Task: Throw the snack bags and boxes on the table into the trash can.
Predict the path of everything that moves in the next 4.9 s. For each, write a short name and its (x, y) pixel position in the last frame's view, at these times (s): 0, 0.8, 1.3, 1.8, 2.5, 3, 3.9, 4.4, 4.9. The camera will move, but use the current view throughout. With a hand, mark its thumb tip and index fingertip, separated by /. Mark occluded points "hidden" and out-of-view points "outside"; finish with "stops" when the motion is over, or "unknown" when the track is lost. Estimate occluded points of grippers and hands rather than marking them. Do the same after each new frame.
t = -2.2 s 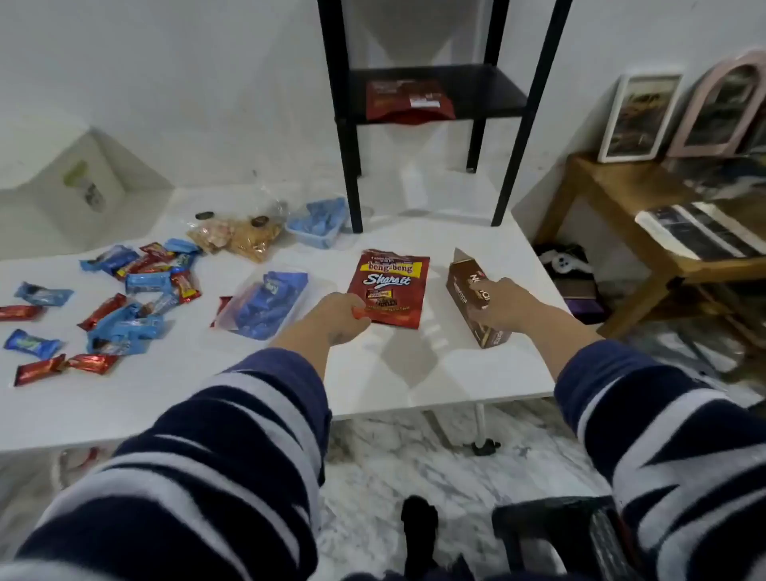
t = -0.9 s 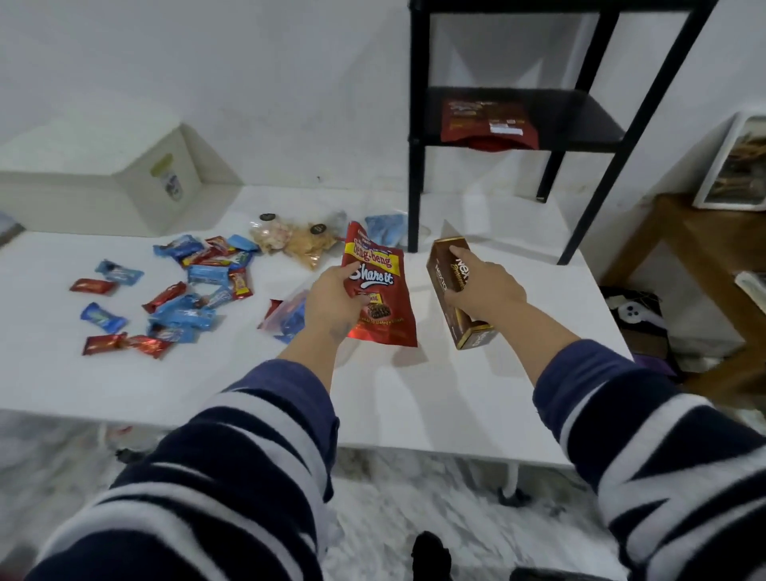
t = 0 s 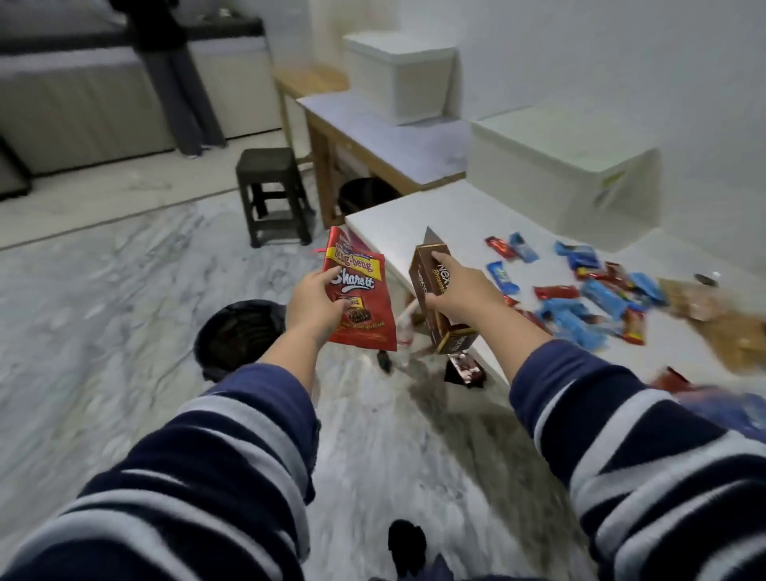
red Share It snack bag: (358, 291) (196, 278) (216, 321) (219, 317) hidden hidden hidden hidden hidden
brown snack box: (439, 296) (238, 270) (236, 312) (232, 309) hidden hidden hidden hidden hidden
left hand: (353, 297)/(338, 264) (190, 287)/(181, 276) (219, 328)/(212, 322) (215, 304)/(213, 300) (294, 186)/(302, 177) (504, 235)/(526, 223) unknown
right hand: (428, 294)/(434, 247) (236, 275)/(235, 257) (232, 317)/(235, 303) (240, 297)/(244, 295) (322, 184)/(334, 181) (544, 271)/(577, 266) outside outside outside

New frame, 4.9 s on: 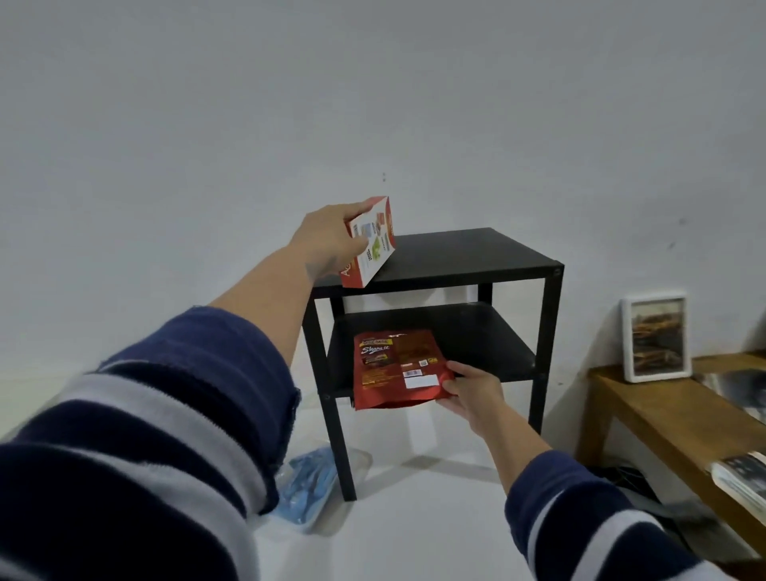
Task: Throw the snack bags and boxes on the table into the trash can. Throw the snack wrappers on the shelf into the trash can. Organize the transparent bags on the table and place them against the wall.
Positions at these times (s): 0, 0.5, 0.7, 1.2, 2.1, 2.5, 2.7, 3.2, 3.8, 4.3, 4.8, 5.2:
red and white snack box: (370, 243) (254, 358) (88, 517) outside hidden hidden hidden hidden hidden hidden hidden hidden
red snack bag with white label: (399, 368) (378, 422) (319, 477) outside hidden hidden hidden hidden hidden hidden hidden hidden
left hand: (364, 235)/(368, 195) (221, 393)/(216, 328) outside/(1, 501) outside unknown
right hand: (443, 387)/(442, 369) (430, 459)/(423, 417) (361, 525)/(357, 466) outside unknown

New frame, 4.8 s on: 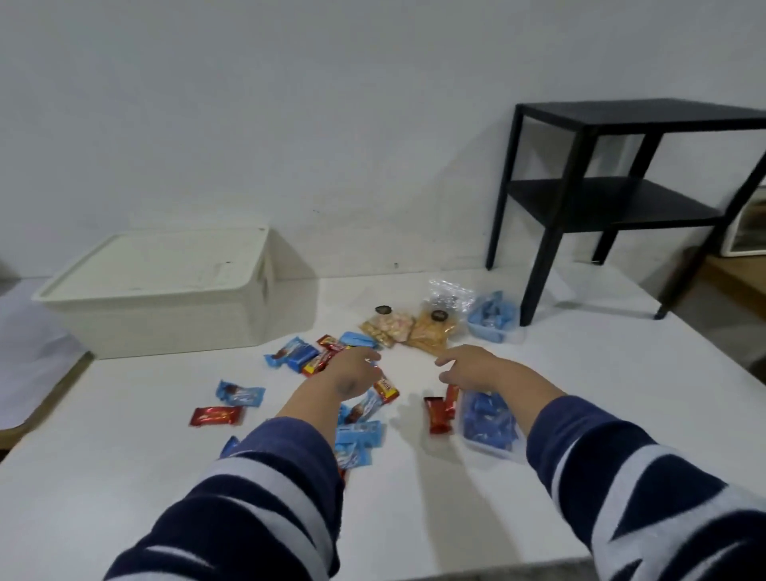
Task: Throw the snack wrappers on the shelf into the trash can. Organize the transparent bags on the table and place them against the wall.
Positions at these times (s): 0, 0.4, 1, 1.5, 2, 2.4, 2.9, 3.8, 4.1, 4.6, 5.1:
clear bag of pastel candies: (391, 322) (391, 322) (391, 322) (397, 315) (402, 323) (414, 344) (415, 347) stops
left hand: (378, 368)/(379, 355) (411, 328)/(399, 309) (391, 321)/(346, 304) (389, 316)/(349, 300) (417, 337)/(375, 296) (414, 372)/(393, 312) (418, 373)/(395, 315) (423, 373)/(401, 317) (430, 368)/(402, 320) stops
right hand: (441, 373)/(435, 361) (463, 332)/(455, 326) (386, 291)/(376, 283) (388, 276)/(387, 278) (422, 298)/(421, 297) (447, 330)/(448, 329) (435, 329)/(438, 333) (418, 318)/(417, 318) (419, 318)/(418, 320) (414, 314)/(411, 315) (411, 316)/(411, 317)

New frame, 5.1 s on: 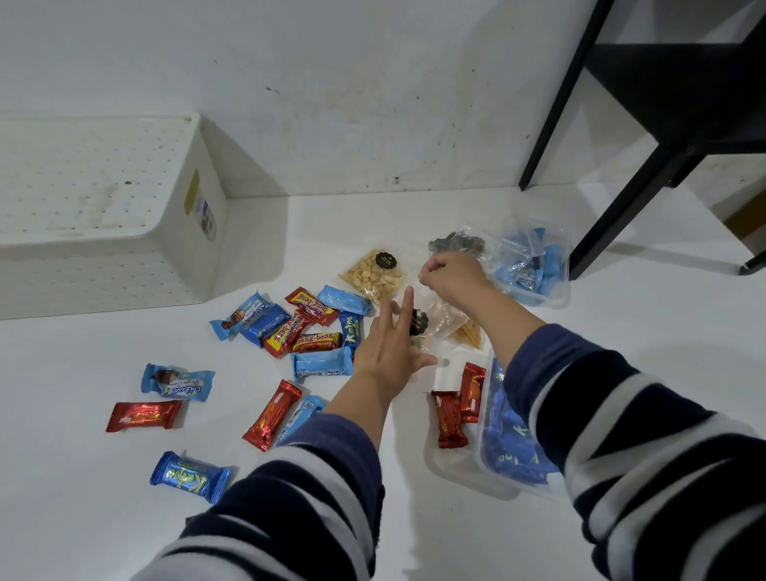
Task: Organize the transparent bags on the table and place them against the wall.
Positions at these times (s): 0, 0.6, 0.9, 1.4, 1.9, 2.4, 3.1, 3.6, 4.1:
clear bag of pastel candies: (427, 319) (427, 318) (429, 318) (429, 316) (426, 327) (425, 324) (415, 314) (292, 182) (273, 167)
left hand: (438, 355)/(408, 282) (435, 354)/(406, 283) (436, 355)/(406, 283) (440, 345)/(406, 283) (417, 277)/(425, 289) (415, 284)/(421, 291) (393, 339)/(389, 291) (293, 211)/(285, 175) (283, 199)/(274, 171)
right hand: (417, 277)/(418, 281) (411, 268)/(412, 273) (420, 275)/(418, 274) (461, 294)/(452, 291) (440, 289)/(438, 289) (448, 279)/(446, 292) (430, 308)/(423, 276) (310, 193)/(313, 161) (310, 189)/(299, 160)

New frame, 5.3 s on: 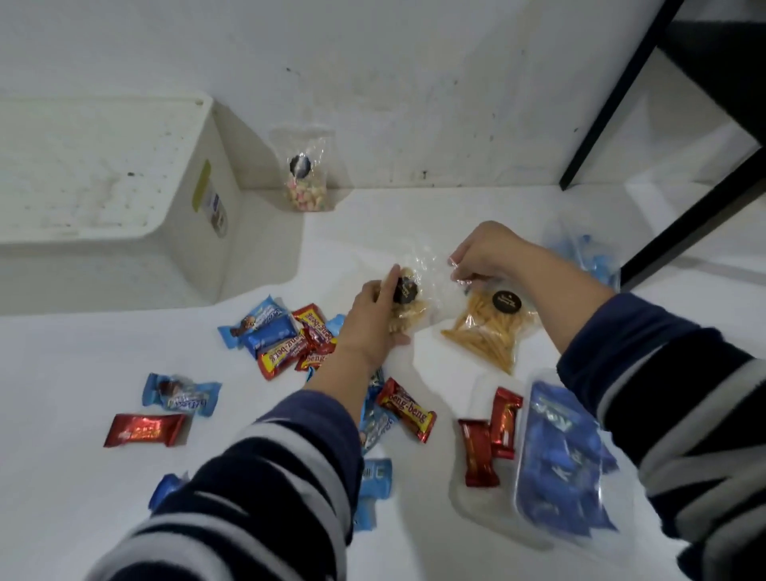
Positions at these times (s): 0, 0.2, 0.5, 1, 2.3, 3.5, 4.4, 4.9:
clear bag of nuts: (410, 295) (416, 306) (418, 311) (416, 312) (414, 310) (413, 312) (412, 322) (415, 324)
left hand: (402, 338)/(394, 264) (422, 336)/(399, 273) (421, 333)/(398, 280) (419, 335)/(392, 282) (420, 334)/(390, 283) (416, 333)/(388, 284) (404, 252)/(413, 265) (412, 270)/(423, 276)
right hand: (455, 275)/(455, 267) (464, 280)/(460, 274) (476, 284)/(472, 283) (454, 274)/(454, 286) (438, 263)/(432, 266) (465, 292)/(457, 287) (453, 278)/(428, 272) (438, 269)/(438, 280)

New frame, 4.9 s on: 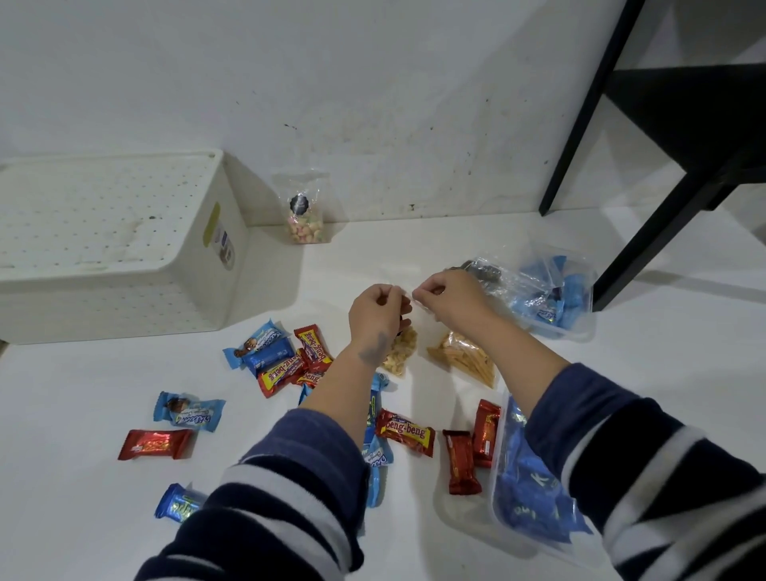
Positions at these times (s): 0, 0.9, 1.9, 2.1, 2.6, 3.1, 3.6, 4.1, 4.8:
clear bag of nuts: (401, 341) (386, 323) (344, 214) stops
clear bag of orange snack sticks: (467, 352) (467, 352) (467, 352) (467, 352) (486, 328) (468, 324) (435, 334) stops
left hand: (394, 290)/(404, 296) (365, 338)/(369, 304) (355, 256)/(343, 230) (397, 276)/(386, 252) (510, 347)/(462, 291) (462, 364)/(438, 294) (431, 372)/(407, 304) stops
right hand: (417, 289)/(418, 299) (403, 317)/(394, 290) (390, 231)/(371, 220) (429, 230)/(406, 225) (533, 293)/(513, 270) (526, 281)/(523, 288) (498, 309)/(499, 310) (495, 305)/(496, 305) (476, 293)/(471, 302)

